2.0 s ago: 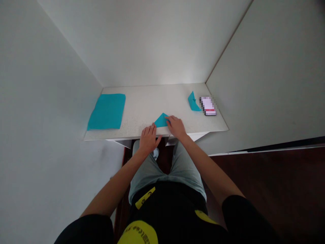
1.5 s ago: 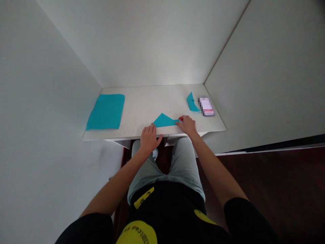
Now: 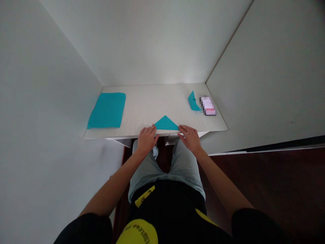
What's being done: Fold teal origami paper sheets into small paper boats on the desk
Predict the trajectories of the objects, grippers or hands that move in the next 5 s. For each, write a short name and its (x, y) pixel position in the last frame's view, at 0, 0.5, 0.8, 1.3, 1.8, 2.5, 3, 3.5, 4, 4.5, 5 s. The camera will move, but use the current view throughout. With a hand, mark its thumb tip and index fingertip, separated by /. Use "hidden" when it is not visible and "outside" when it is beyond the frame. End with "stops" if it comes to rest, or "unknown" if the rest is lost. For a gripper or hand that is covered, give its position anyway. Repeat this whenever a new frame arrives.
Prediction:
folded teal origami paper boat: (166, 124) (166, 128) (169, 126) (173, 124) (172, 128) (174, 127) (176, 121) (171, 121) (170, 119) stops
left hand: (158, 135)/(158, 128) (156, 135)/(157, 134) (160, 131)/(160, 131) (162, 132)/(162, 132) (169, 132)/(167, 123) (173, 126)/(175, 122) (171, 123)/(174, 116) (166, 121)/(166, 114) stops
right hand: (179, 134)/(177, 128) (181, 133)/(179, 133) (183, 124)/(181, 124) (174, 120)/(178, 118) (170, 124)/(172, 120) (175, 121)/(172, 116) (175, 123)/(175, 108) (174, 119)/(172, 111) (176, 118)/(174, 112) (177, 118)/(177, 112) (167, 124)/(166, 124)

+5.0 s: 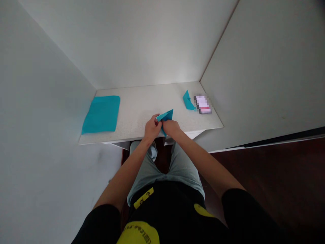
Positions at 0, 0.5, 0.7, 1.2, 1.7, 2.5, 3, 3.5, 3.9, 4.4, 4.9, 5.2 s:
folded teal origami paper boat: (165, 118) (164, 119) (163, 119) (158, 120) (163, 125) (164, 130) (162, 124) (161, 129) (161, 129) (163, 130) (162, 131) (161, 133)
left hand: (159, 122)/(160, 115) (157, 122)/(158, 114) (156, 122)/(157, 115) (154, 121)/(155, 121) (156, 124)/(157, 117) (164, 130)/(164, 121) (164, 131)/(162, 116) (158, 136)/(158, 129) (155, 129)/(156, 128) (159, 132)/(164, 126) (162, 142)/(162, 122) (157, 137)/(161, 125)
right hand: (163, 125)/(163, 125) (162, 125)/(162, 126) (162, 124)/(161, 124) (166, 121)/(168, 114) (171, 122)/(165, 115) (166, 131)/(162, 123) (164, 136)/(164, 122) (167, 133)/(166, 130) (168, 129)/(167, 126) (168, 125)/(164, 121) (167, 138)/(165, 126) (168, 135)/(164, 130)

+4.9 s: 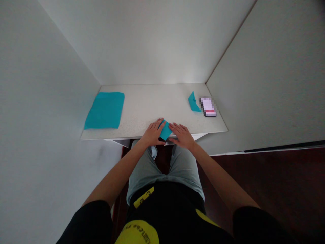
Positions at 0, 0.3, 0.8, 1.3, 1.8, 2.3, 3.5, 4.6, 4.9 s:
folded teal origami paper boat: (165, 131) (164, 133) (165, 124) (167, 128) (166, 128) (169, 131) (176, 122) (171, 125) (172, 125)
left hand: (165, 142)/(166, 122) (160, 137)/(165, 125) (161, 122)/(160, 123) (157, 129)/(162, 127) (162, 138)/(164, 127) (163, 135)/(163, 131) (174, 127)/(172, 120) (165, 124)/(170, 121) (169, 122)/(168, 122)
right hand: (169, 139)/(168, 127) (171, 135)/(167, 130) (171, 122)/(171, 122) (177, 124)/(173, 124) (164, 135)/(162, 124) (173, 135)/(173, 124) (176, 125)/(176, 116) (173, 125)/(171, 117) (172, 129)/(171, 118)

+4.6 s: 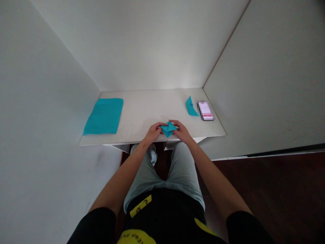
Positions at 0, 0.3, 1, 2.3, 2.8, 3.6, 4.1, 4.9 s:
folded teal origami paper boat: (169, 129) (169, 129) (168, 128) (171, 125) (182, 131) (197, 134) (196, 118) (193, 113)
teal origami paper sheet: (105, 117) (105, 117) (105, 117) (105, 117) (105, 117) (105, 117) (105, 117) (117, 126)
left hand: (163, 129)/(167, 126) (166, 126)/(165, 126) (163, 120)/(164, 120) (169, 133)/(168, 126) (176, 137)/(171, 140) (188, 129)/(185, 127) (160, 130)/(155, 121) (133, 145)/(132, 135)
right hand: (170, 130)/(168, 122) (168, 133)/(168, 122) (171, 120)/(172, 123) (169, 130)/(171, 129) (191, 128)/(191, 133) (207, 143)/(204, 142) (198, 128)/(197, 125) (183, 128)/(184, 124)

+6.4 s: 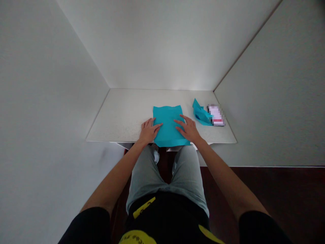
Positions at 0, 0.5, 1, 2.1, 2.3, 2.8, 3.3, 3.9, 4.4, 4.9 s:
teal origami paper sheet: (170, 126) (169, 126) (169, 126) (175, 130) (175, 130) (173, 131) (170, 126) stops
left hand: (159, 128)/(161, 125) (161, 120)/(154, 117) (163, 113)/(157, 113) (155, 126)/(161, 128) (156, 127)/(163, 124) (168, 142)/(164, 127) (155, 132)/(158, 125) (158, 129)/(160, 128) (168, 130)/(167, 119) (164, 128)/(157, 116)
right hand: (177, 127)/(175, 120) (175, 131)/(175, 122) (175, 131)/(176, 122) (184, 125)/(187, 116) (191, 122)/(188, 121) (179, 141)/(179, 129) (186, 130)/(181, 126) (164, 142)/(164, 131) (167, 127)/(166, 120) (178, 126)/(181, 117)

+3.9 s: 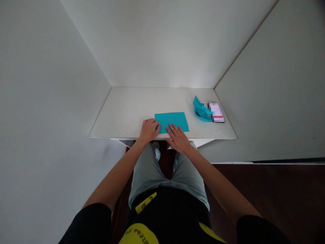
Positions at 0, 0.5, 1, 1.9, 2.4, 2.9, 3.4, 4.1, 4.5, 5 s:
teal origami paper sheet: (171, 123) (171, 124) (170, 125) (170, 123) (170, 122) (172, 127) (175, 127) (174, 129) (174, 130) (168, 128)
left hand: (160, 125)/(162, 124) (169, 126)/(168, 116) (165, 125)/(158, 113) (164, 125)/(166, 128) (159, 119)/(156, 117) (164, 122)/(158, 114) (167, 128)/(172, 124) (174, 131)/(175, 121) (176, 133)/(177, 120) (168, 126)/(165, 116)
right hand: (165, 138)/(165, 128) (169, 124)/(168, 117) (179, 123)/(182, 114) (191, 120)/(185, 117) (182, 126)/(180, 125) (181, 123)/(178, 120) (183, 124)/(185, 115) (175, 131)/(173, 123) (178, 138)/(180, 125) (173, 131)/(171, 123)

